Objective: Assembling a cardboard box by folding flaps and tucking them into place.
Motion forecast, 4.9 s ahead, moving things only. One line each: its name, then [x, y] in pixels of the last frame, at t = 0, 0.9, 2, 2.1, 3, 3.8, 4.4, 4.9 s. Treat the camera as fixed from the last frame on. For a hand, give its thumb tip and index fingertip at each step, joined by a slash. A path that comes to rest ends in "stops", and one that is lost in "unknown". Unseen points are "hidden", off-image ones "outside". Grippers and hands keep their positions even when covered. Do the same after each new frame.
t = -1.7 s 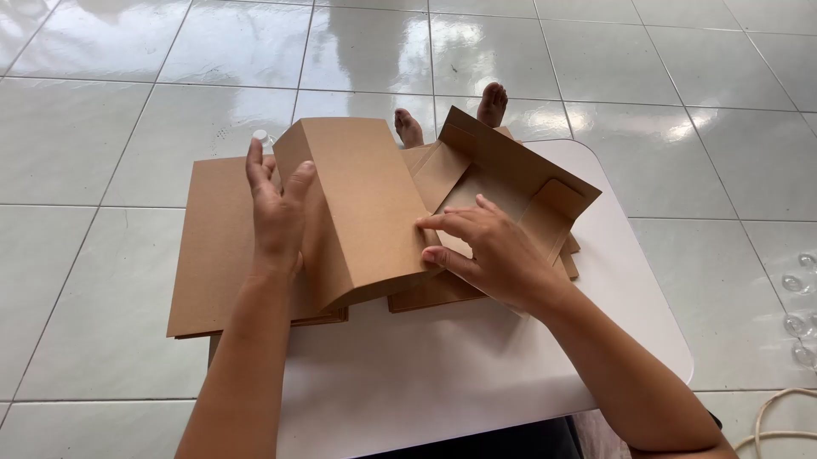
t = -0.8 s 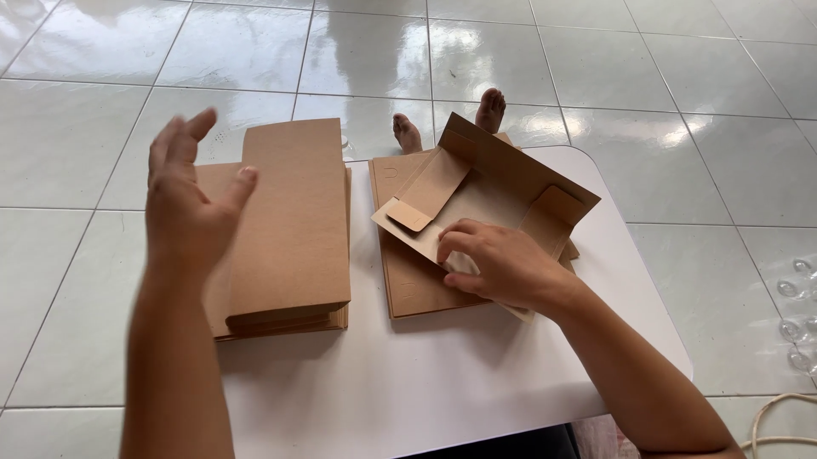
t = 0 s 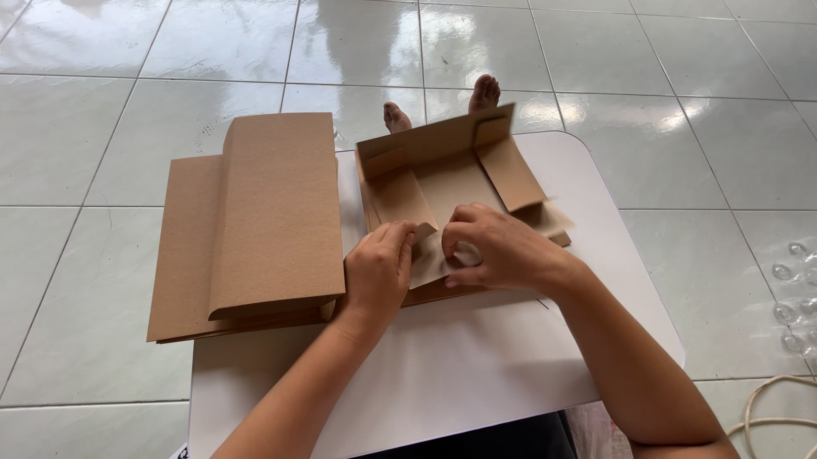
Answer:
partly assembled brown cardboard box: [456, 194] [463, 184] [465, 181] [466, 182] [471, 176] [475, 174] [463, 178] [476, 190]
left hand: [410, 232]/[416, 230] [405, 245]/[408, 214] [404, 231]/[413, 217] [406, 231]/[416, 220] [408, 230]/[412, 229] [418, 242]/[413, 243] [423, 261]/[430, 252] [412, 263]/[422, 280]
right hand: [454, 286]/[453, 261] [450, 247]/[455, 244] [444, 243]/[448, 251] [443, 242]/[447, 250] [441, 241]/[453, 252] [449, 236]/[452, 246] [439, 250]/[445, 249] [454, 260]/[449, 253]

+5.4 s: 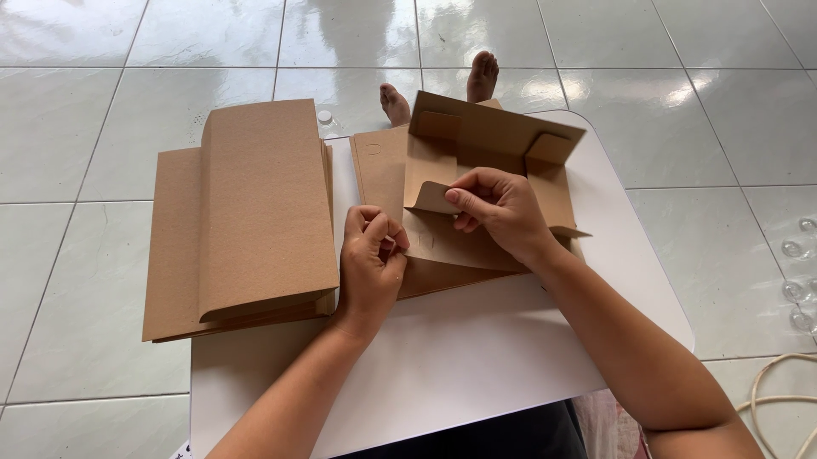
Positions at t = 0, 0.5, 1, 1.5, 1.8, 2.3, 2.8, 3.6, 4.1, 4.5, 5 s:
partly assembled brown cardboard box: [492, 182] [496, 186] [484, 189] [469, 169] [470, 157] [463, 164] [456, 155] [444, 164] [443, 159] stops
left hand: [400, 247]/[402, 252] [399, 249]/[396, 229] [404, 230]/[409, 234] [400, 226]/[409, 231] [406, 224]/[414, 213] [428, 232]/[440, 208] [416, 257]/[442, 225] [412, 231]/[415, 228] [428, 253]/[426, 229] [429, 244]/[442, 212] [429, 241]/[448, 221]
right hand: [450, 193]/[449, 194] [442, 207]/[434, 210] [439, 281]/[442, 239] [458, 236]/[457, 239] [442, 226]/[444, 242] [445, 227]/[440, 241] [460, 215]/[465, 236] [459, 225]/[472, 237] [450, 225]/[458, 239] [449, 224]/[455, 238] [446, 227]/[451, 235]

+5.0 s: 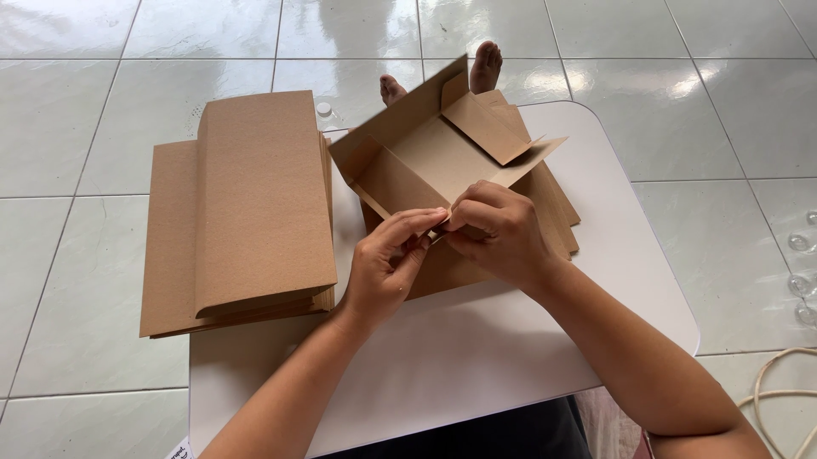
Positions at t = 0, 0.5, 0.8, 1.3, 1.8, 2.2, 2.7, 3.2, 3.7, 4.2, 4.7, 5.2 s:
partly assembled brown cardboard box: [443, 150] [468, 138] [484, 142] [450, 160] [452, 154] [449, 156] [437, 176] [443, 168] [471, 144] [461, 158] [458, 161] [470, 167]
left hand: [428, 238]/[447, 217] [414, 231]/[419, 243] [405, 223]/[403, 232] [421, 221]/[415, 226] [416, 218]/[418, 228] [418, 225]/[421, 227] [415, 221]/[420, 231] [420, 234]/[422, 235] [398, 215]/[392, 221] [411, 215]/[401, 220] [419, 232]/[412, 213] [404, 241]/[410, 241]
right hand: [445, 224]/[450, 231] [455, 208]/[454, 215] [447, 213]/[449, 226] [439, 231]/[446, 236] [445, 226]/[451, 224] [439, 233]/[445, 231] [439, 258]/[437, 239] [448, 264]/[449, 250] [447, 252]/[444, 228] [446, 228]/[435, 231] [453, 231]/[457, 232] [442, 227]/[450, 210]

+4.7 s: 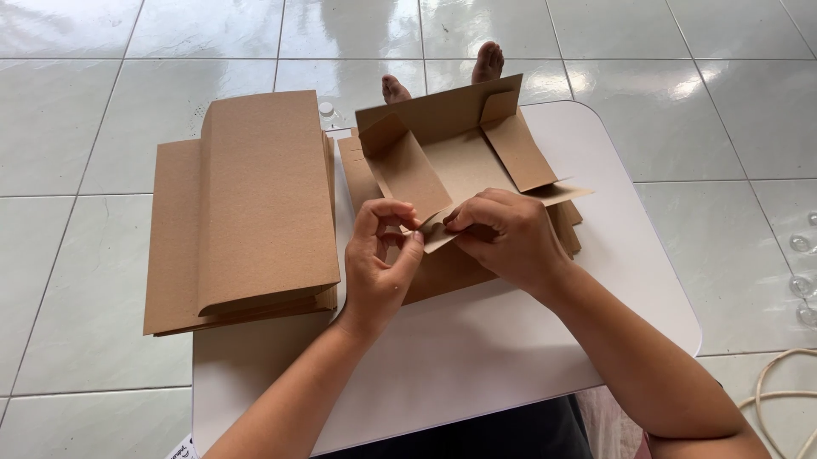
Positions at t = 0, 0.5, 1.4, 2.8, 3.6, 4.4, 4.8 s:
partly assembled brown cardboard box: [460, 161] [471, 167] [488, 181] [506, 185] [484, 118] [463, 112] [453, 127]
left hand: [420, 232]/[413, 212] [405, 240]/[411, 240] [411, 243]/[418, 247] [407, 221]/[409, 227] [416, 229]/[415, 234] [424, 225]/[425, 201] [431, 228]/[429, 208]
right hand: [455, 230]/[458, 231] [443, 227]/[451, 209] [443, 220]/[430, 196] [448, 268]/[452, 244] [441, 218]/[452, 235] [440, 215]/[442, 226] [440, 212]/[440, 222]

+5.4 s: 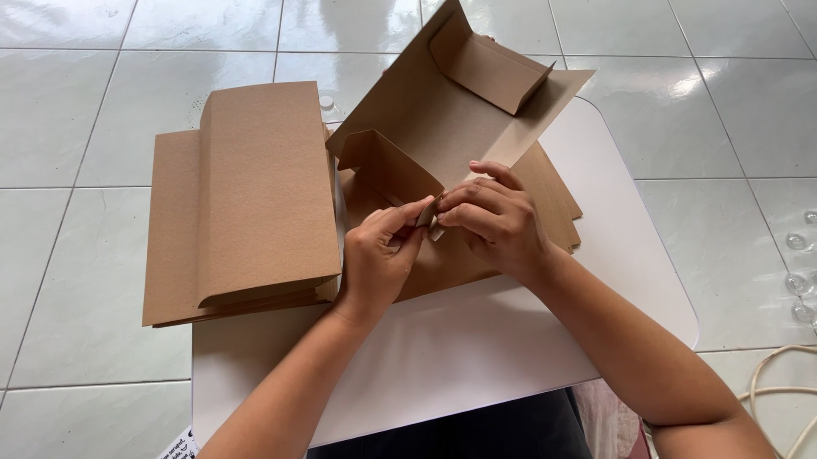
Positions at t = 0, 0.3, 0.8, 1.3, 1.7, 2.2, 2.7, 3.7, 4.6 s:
partly assembled brown cardboard box: [453, 121] [451, 123] [443, 139] [432, 146] [430, 150] [429, 152] [426, 155] [437, 159] [435, 158]
left hand: [422, 229]/[429, 200] [420, 230]/[431, 200] [421, 232]/[432, 196] [413, 222]/[435, 203] [434, 225]/[442, 208] [429, 222]/[441, 212] [436, 227]/[444, 219] [434, 232]/[446, 230] [433, 234]/[442, 229]
right hand: [445, 206]/[443, 223] [442, 206]/[440, 226] [442, 207]/[442, 217] [452, 211]/[449, 209] [453, 223]/[450, 221] [450, 226]/[450, 223] [453, 227]/[450, 226] [459, 233]/[472, 242] [463, 236]/[467, 240]

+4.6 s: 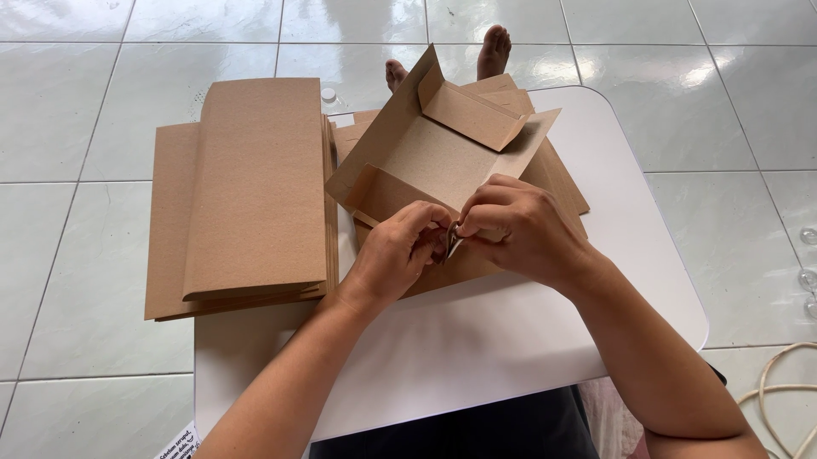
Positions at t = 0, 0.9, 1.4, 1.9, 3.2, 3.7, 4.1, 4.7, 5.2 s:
partly assembled brown cardboard box: [438, 154] [438, 155] [442, 155] [441, 155] [454, 160] [445, 158] [451, 154] [462, 160] [460, 161]
right hand: [466, 232]/[470, 237] [467, 234]/[466, 237] [469, 245]/[467, 238] [467, 225]/[465, 235] [450, 224]/[446, 223] [450, 231]/[450, 226] [467, 238]/[464, 244] [464, 239]/[464, 232] [468, 232]/[466, 234]

